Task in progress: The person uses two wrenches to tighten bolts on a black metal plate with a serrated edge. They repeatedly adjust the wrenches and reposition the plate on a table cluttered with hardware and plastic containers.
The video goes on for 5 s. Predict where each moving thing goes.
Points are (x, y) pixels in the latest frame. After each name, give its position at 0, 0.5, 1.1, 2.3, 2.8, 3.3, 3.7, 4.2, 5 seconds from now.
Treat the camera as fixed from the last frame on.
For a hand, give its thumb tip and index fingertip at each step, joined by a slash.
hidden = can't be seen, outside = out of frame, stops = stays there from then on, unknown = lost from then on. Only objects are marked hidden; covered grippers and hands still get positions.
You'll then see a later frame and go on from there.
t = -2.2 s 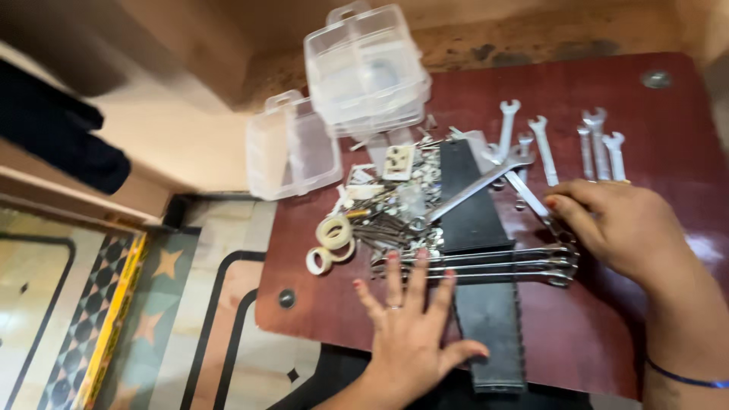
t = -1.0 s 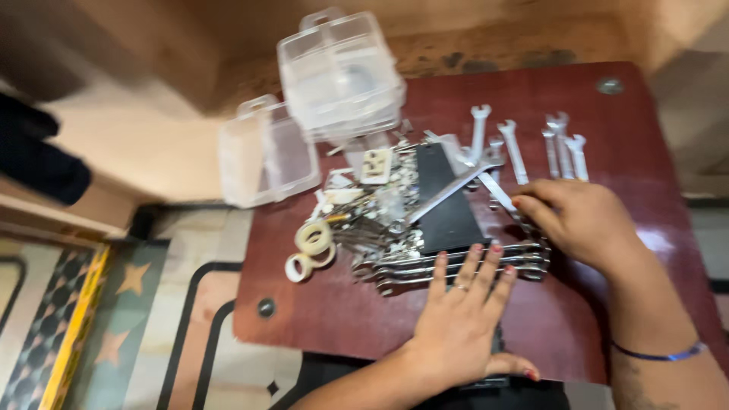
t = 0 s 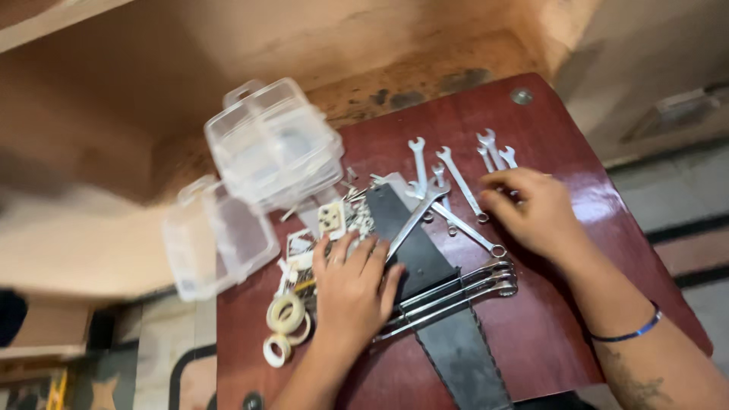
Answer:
large silver combination wrench: (411, 223) (411, 224) (408, 234) (440, 234) (444, 251) (443, 253) (428, 257) (433, 256) (423, 255)
left hand: (397, 265)/(385, 241) (381, 279)/(386, 253) (384, 277)/(387, 232) (429, 294)/(428, 289) (433, 301)/(422, 313) (433, 304)/(421, 321) (438, 307)/(434, 307) (392, 273)/(350, 252) (378, 265)/(360, 241)
right hand: (486, 194)/(487, 179) (454, 221)/(448, 178) (453, 230)/(444, 184) (448, 246)/(433, 240) (452, 254)/(438, 248) (449, 268)/(434, 244) (444, 282)/(415, 246) (445, 270)/(424, 248) (435, 266)/(430, 249)

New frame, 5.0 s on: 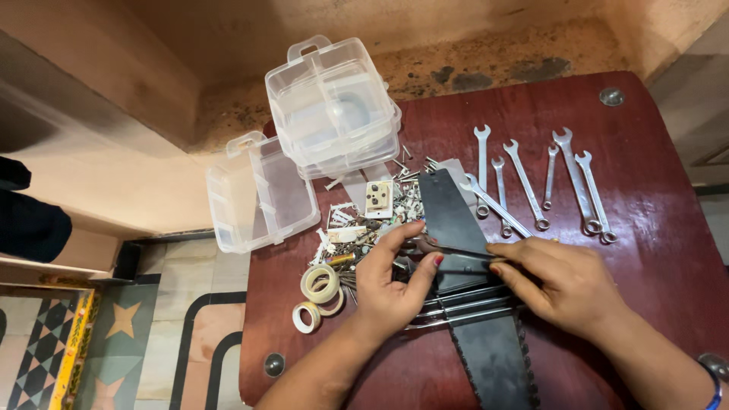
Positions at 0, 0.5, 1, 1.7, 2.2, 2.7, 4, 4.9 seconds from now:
large silver combination wrench: (476, 255) (489, 256) (486, 261) (489, 270) (495, 276) (499, 263) (467, 266) (491, 259)
left hand: (435, 258)/(421, 229) (434, 273)/(430, 267) (435, 272)/(429, 273) (442, 281)/(419, 247) (445, 284)/(429, 260) (439, 281)/(427, 247) (404, 243)/(426, 250) (452, 266)/(438, 253)
right hand: (497, 271)/(494, 251) (517, 260)/(521, 242) (516, 260)/(526, 255) (517, 258)/(533, 274) (520, 262)/(534, 278) (524, 257)/(545, 255) (501, 277)/(523, 262) (535, 239)/(514, 239)

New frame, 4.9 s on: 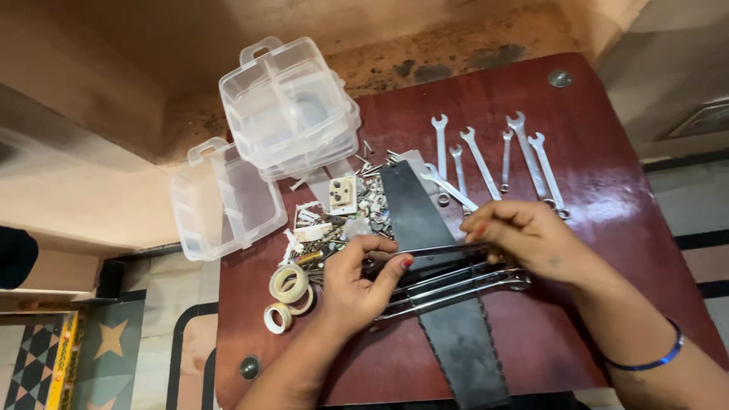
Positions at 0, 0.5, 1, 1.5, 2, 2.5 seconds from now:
large silver combination wrench: (439, 249) (438, 300) (440, 313) (441, 316) stops
left hand: (405, 259)/(392, 247) (391, 315)/(386, 308) (397, 337)/(398, 326) (400, 334)/(394, 327) (434, 353)/(413, 328) outside/(511, 323)
right hand: (482, 227)/(466, 229) (461, 307)/(445, 288) (463, 313)/(452, 296) (464, 315)/(455, 299) (459, 277)/(450, 262) (466, 243)/(462, 230)

